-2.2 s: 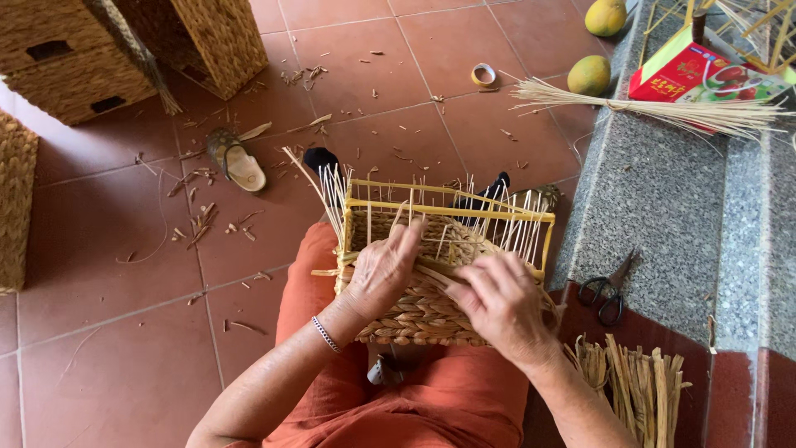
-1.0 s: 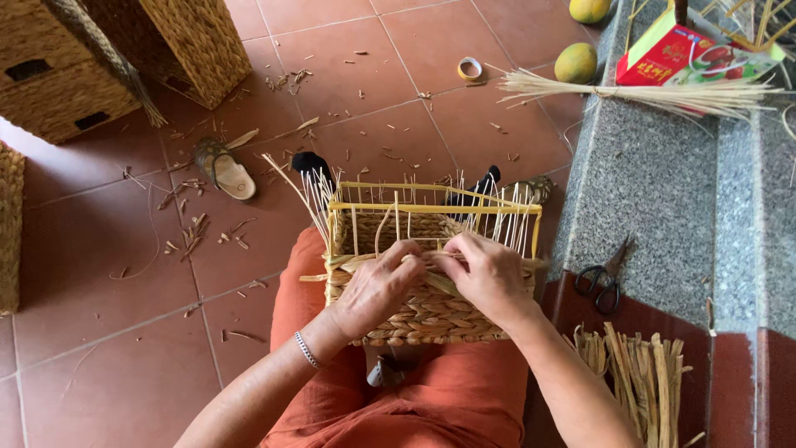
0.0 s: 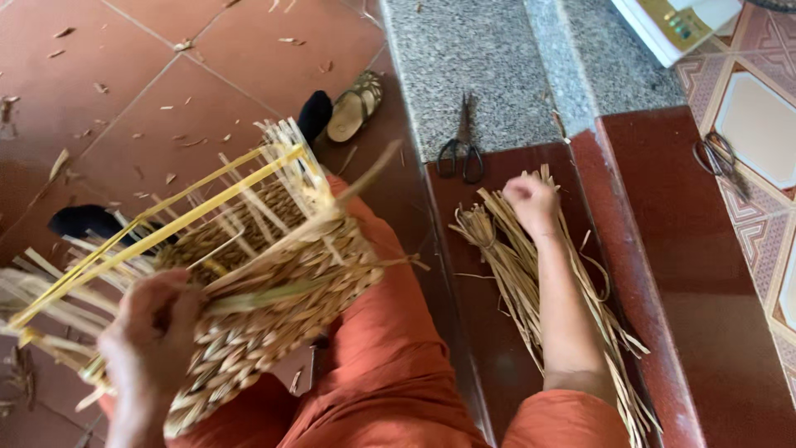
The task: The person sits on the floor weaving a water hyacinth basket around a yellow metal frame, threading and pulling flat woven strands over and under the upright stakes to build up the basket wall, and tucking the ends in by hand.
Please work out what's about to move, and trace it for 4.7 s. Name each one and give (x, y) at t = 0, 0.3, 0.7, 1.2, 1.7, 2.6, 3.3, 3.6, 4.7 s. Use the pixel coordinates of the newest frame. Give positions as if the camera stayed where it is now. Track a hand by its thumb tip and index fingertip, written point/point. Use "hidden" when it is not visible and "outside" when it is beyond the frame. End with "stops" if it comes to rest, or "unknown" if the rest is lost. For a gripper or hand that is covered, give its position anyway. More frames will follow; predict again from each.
woven basket with yellow metal frame: (218, 286) (213, 283) (203, 283) (220, 253) (236, 241) (235, 241) (258, 231) (260, 232) (250, 231)
long water hyacinth strand: hidden hidden (500, 228) (169, 278) (200, 243) (228, 264) (310, 236) (316, 238) (206, 304)
left hand: (191, 288)/(181, 276) (173, 306)/(165, 301) (190, 299)/(182, 286) (214, 286)/(211, 273) (227, 281)/(220, 274) (243, 261)/(234, 230) (245, 259)/(232, 228) (251, 240)/(254, 248) (129, 309)/(112, 296)
right hand: (502, 185)/(505, 180) (485, 205)/(490, 201) (472, 177)/(482, 173) (250, 251)/(259, 238) (245, 248)/(249, 241) (295, 202)/(290, 203) (273, 210)/(278, 215) (273, 213)/(272, 219) (264, 195)/(268, 193)

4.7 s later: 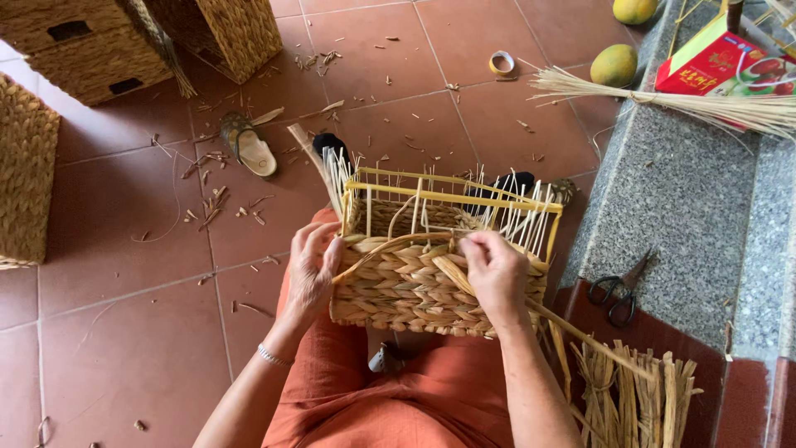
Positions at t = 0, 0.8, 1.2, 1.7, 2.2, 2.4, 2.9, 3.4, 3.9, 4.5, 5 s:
woven basket with yellow metal frame: (442, 255) (439, 258) (431, 261) (422, 263) stops
long water hyacinth strand: (560, 322) (560, 322) (560, 322) (560, 322) (543, 355) (542, 355) (546, 340) (475, 288) (505, 269) (474, 269) (490, 282)
left hand: (336, 246)/(334, 230) (346, 225)/(345, 225) (335, 221)/(335, 215) (329, 223)/(317, 206) (443, 249)/(428, 262) (445, 247)/(436, 259) (417, 282)/(452, 255) (446, 278)/(460, 260) (449, 282)/(467, 248) (444, 274)/(447, 264) (449, 255)/(457, 233)
right hand: (468, 239)/(471, 239) (520, 254)/(508, 262) (506, 278)/(493, 280) (635, 314)/(607, 320) (455, 322)/(471, 306) (436, 301)/(457, 294) (451, 296)/(462, 289) (476, 291)/(486, 290) (505, 270)/(505, 267) (480, 272)/(495, 269) (492, 283)/(498, 279)

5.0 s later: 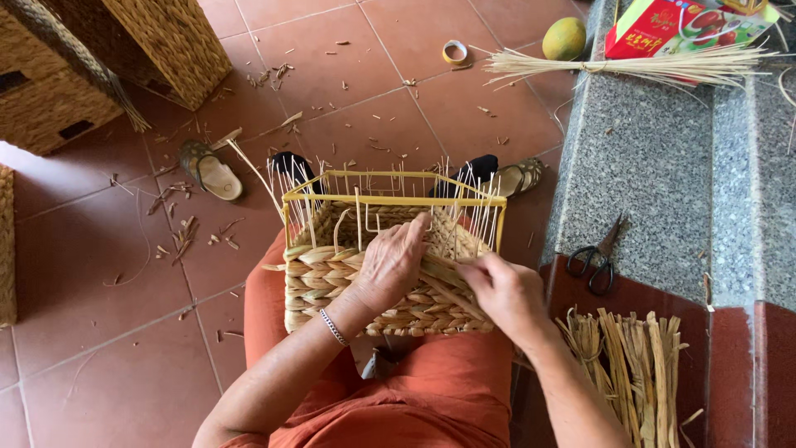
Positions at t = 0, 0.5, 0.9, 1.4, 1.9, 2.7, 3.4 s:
long water hyacinth strand: (466, 268) (527, 276) (566, 296) (574, 303) (585, 324) (594, 331) (609, 334)
left hand: (419, 247)/(423, 224) (412, 259)/(427, 242) (427, 245)/(433, 242) (436, 286)/(442, 252) (426, 274)/(434, 255) (429, 252)/(427, 225) (424, 268)/(442, 247)
right hand: (466, 269)/(472, 264) (527, 282)/(549, 275) (456, 301)/(468, 283) (454, 262)/(454, 264) (454, 256)/(460, 244) (476, 272)/(492, 268) (486, 295)/(494, 281)

